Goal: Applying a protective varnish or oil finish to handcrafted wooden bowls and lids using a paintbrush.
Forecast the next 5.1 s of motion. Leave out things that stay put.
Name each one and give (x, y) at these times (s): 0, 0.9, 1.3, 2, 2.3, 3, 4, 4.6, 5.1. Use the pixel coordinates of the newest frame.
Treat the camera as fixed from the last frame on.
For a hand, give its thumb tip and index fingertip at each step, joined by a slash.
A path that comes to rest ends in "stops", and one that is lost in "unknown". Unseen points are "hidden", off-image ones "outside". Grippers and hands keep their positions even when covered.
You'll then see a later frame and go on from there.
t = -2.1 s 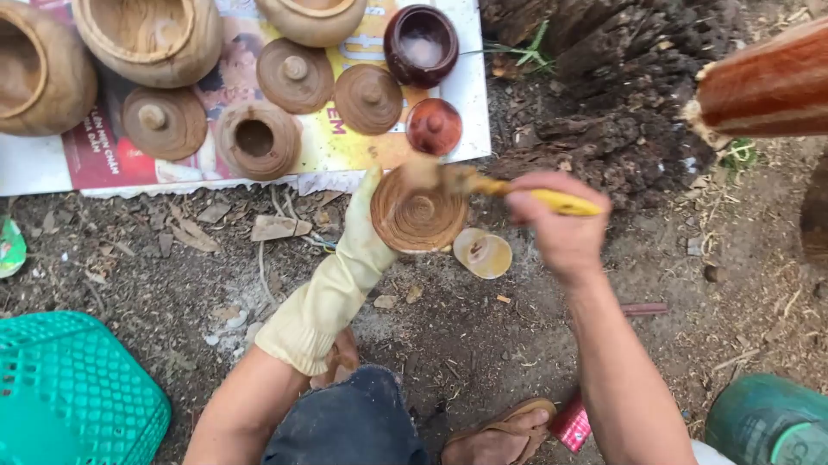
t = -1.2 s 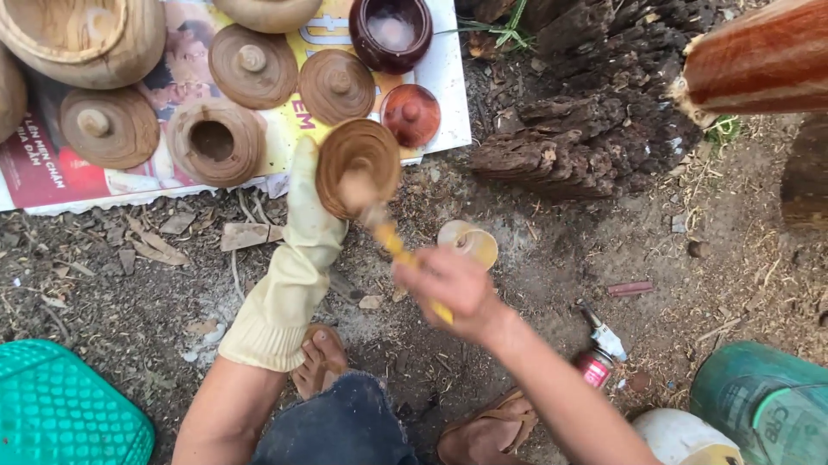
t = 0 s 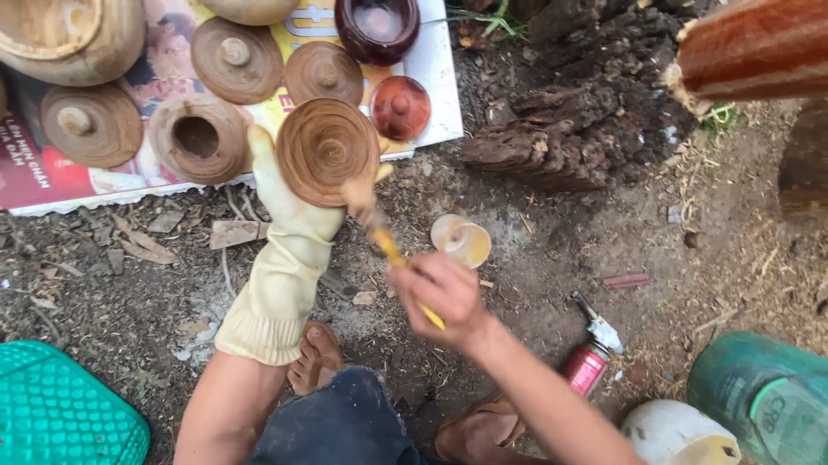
yellow-handled paintbrush: (389, 251) (432, 246) (497, 175) (478, 185) (404, 255) (443, 198) (508, 159) (500, 177) (419, 232)
round wooden lid with knob: (327, 152) (360, 155) (369, 159) (378, 147) (385, 150) (384, 148) (385, 146) (374, 136) (382, 145)
left hand: (268, 130)/(321, 111) (342, 131)/(341, 151) (363, 122)/(354, 120) (370, 172)/(342, 135) (364, 139)/(376, 122) (378, 156)/(367, 115) (383, 189)/(378, 156) (342, 157)/(332, 109) (339, 141)/(334, 119)
right hand: (401, 280)/(387, 280) (434, 274)/(421, 262) (506, 187)/(499, 189) (484, 207)/(479, 205) (409, 277)/(394, 278) (446, 236)/(437, 226) (531, 140)/(520, 156) (521, 182)/(520, 185) (433, 255)/(428, 257)

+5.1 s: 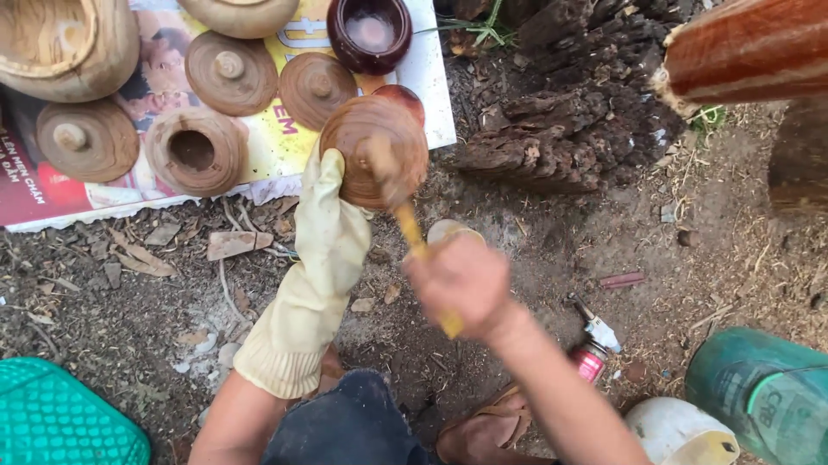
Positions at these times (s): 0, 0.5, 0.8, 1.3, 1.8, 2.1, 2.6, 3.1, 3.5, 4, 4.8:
yellow-handled paintbrush: (413, 236) (432, 237) (477, 188) (512, 232) (558, 263) (523, 261) (483, 254) (514, 249) (454, 188) (463, 191) (455, 179)
round wooden lid with knob: (374, 152) (366, 152) (388, 173) (17, 16) outside outside hidden hidden hidden hidden hidden
round wooden lid with knob: (230, 72) (230, 72) (230, 72) (230, 72) (230, 72) (230, 72) (247, 76) (310, 133) (397, 183) (359, 175) (333, 170)
left hand: (331, 149)/(326, 127) (328, 163)/(331, 122) (400, 185)/(393, 148) (18, 68)/(7, 61) outside (261, 72)/(214, 59) (251, 74)/(222, 69) (223, 133)/(279, 100) (336, 155)/(397, 143) (297, 151)/(362, 134) (276, 157)/(321, 126)
right hand: (427, 259)/(423, 261) (443, 273)/(440, 268) (472, 204)/(476, 199) (523, 242)/(523, 230) (564, 266)/(567, 261) (531, 272)/(529, 265) (478, 265)/(478, 261) (514, 253)/(511, 250) (463, 198)/(467, 187) (463, 203)/(459, 198) (454, 205)/(447, 201)

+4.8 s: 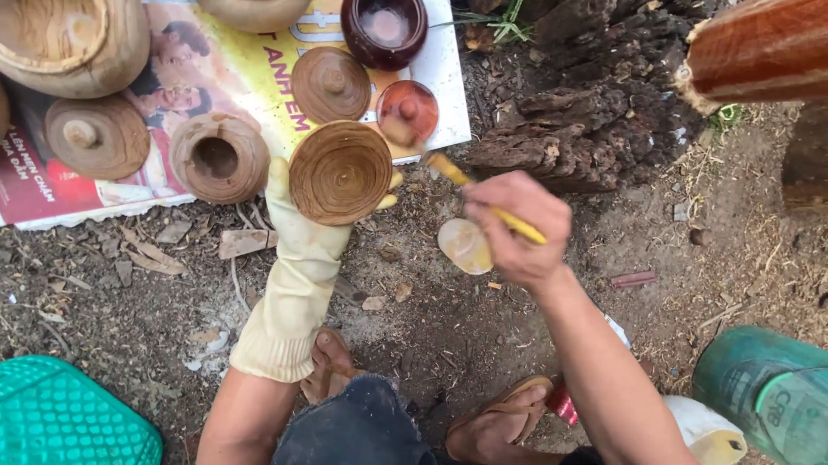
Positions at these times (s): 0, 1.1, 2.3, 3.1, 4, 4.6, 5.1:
yellow-handled paintbrush: (466, 185) (441, 190) (406, 289) (490, 258) (528, 185) (425, 254) (450, 210)
round wooden lid with knob: (340, 173) (342, 173) (375, 173) (390, 161) (399, 163) (382, 149) (424, 169)
left hand: (282, 159)/(329, 127) (291, 150)/(338, 134) (356, 149)/(359, 144) (392, 193)/(358, 146) (387, 166)/(361, 150) (343, 164)/(363, 152) (408, 193)/(385, 161)
right hand: (464, 211)/(458, 208) (451, 218)/(446, 217) (426, 313)/(418, 299) (488, 265)/(485, 263) (540, 201)/(535, 196) (441, 293)/(426, 283) (461, 243)/(445, 248)

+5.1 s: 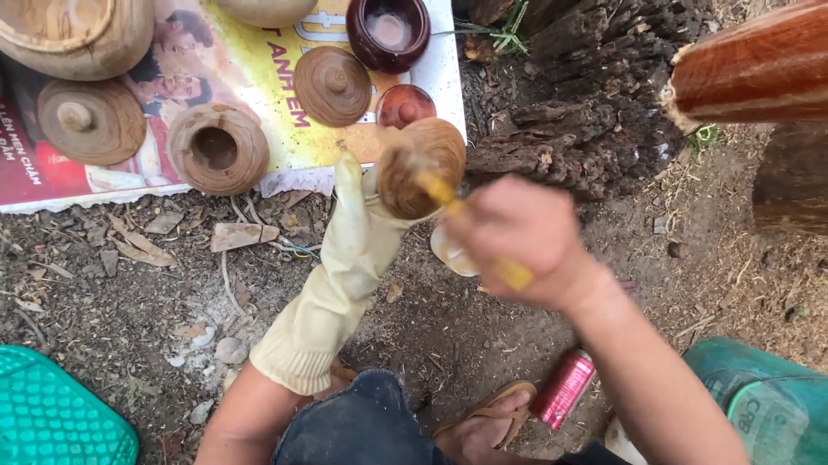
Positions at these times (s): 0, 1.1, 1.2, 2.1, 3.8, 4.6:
yellow-handled paintbrush: (450, 204) (420, 250) (432, 253) (451, 250) (504, 193) (539, 255)
round wooden lid with knob: (422, 168) (379, 139) (379, 146) (384, 180) (400, 161) (239, 63)
left hand: (406, 191)/(384, 159) (374, 183)/(362, 136) (358, 178)/(354, 136) (335, 155)/(376, 150) (348, 186)/(363, 171) (221, 63)/(197, 21)
right hand: (460, 237)/(444, 241) (426, 281)/(418, 275) (439, 283)/(427, 276) (464, 271)/(462, 269) (510, 210)/(506, 211) (545, 263)/(544, 255)

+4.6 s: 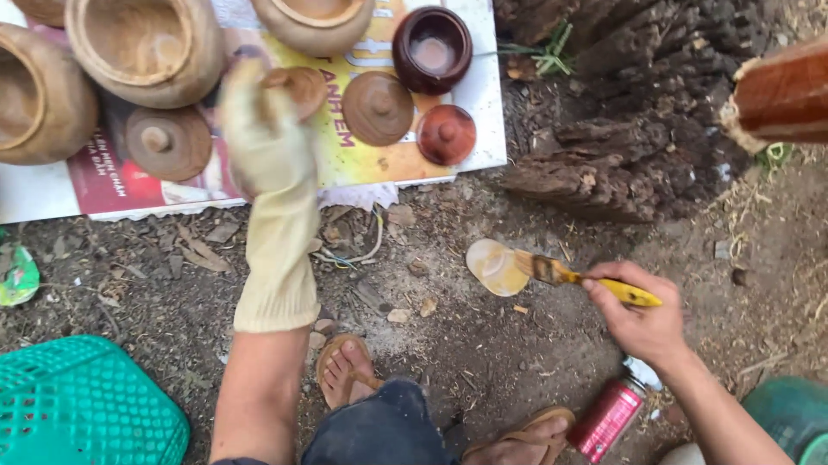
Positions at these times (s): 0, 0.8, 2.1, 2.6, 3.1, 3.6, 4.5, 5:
yellow-handled paintbrush: (580, 279) (540, 282) (475, 241) (483, 241) (501, 227) (495, 223) (500, 239) (458, 268)
round wooden lid with knob: (378, 107) (405, 186) (424, 200) (413, 196) (404, 193) (401, 202) (417, 190) (428, 180)
left hand: (277, 94)/(259, 60) (371, 156)/(402, 160) (375, 165)/(424, 161) (366, 168)/(402, 159) (357, 160)/(400, 152) (356, 168)/(432, 164) (413, 163)/(415, 159) (408, 172)/(405, 157)
right hand: (586, 288)/(585, 280) (535, 288)/(531, 285) (487, 280)/(473, 270) (485, 277)/(476, 273) (503, 263)/(495, 258) (504, 249)/(499, 248) (496, 252)/(487, 248) (472, 289)/(463, 289)

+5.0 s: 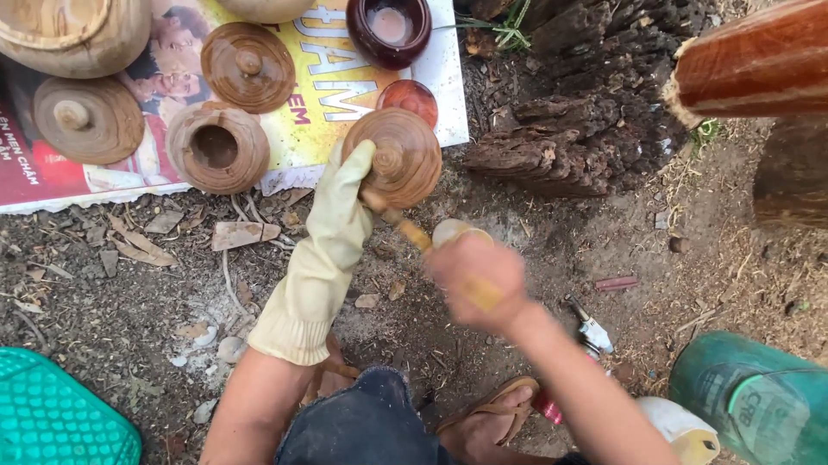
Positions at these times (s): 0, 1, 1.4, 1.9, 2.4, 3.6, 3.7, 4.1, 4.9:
yellow-handled paintbrush: (426, 247) (480, 252) (515, 255) (522, 198) (471, 206) (505, 210) (523, 199) (534, 179) (513, 200)
round wooden lid with knob: (391, 158) (367, 130) (401, 157) (414, 104) (406, 113) (430, 147) (438, 150) (448, 170) (409, 161)
left hand: (369, 148)/(365, 134) (300, 124)/(373, 102) (343, 135)/(402, 121) (380, 124)/(411, 107) (396, 138)/(396, 116) (392, 167)/(408, 185) (402, 163)/(427, 176) (405, 169)/(430, 196) (369, 144)/(397, 145)
right hand: (440, 267)/(432, 268) (476, 261)/(476, 256) (524, 262)/(518, 258) (538, 201)/(533, 196) (475, 233)/(465, 237) (518, 233)/(513, 239) (531, 206)/(525, 207) (546, 190)/(548, 191) (511, 226)/(502, 227)

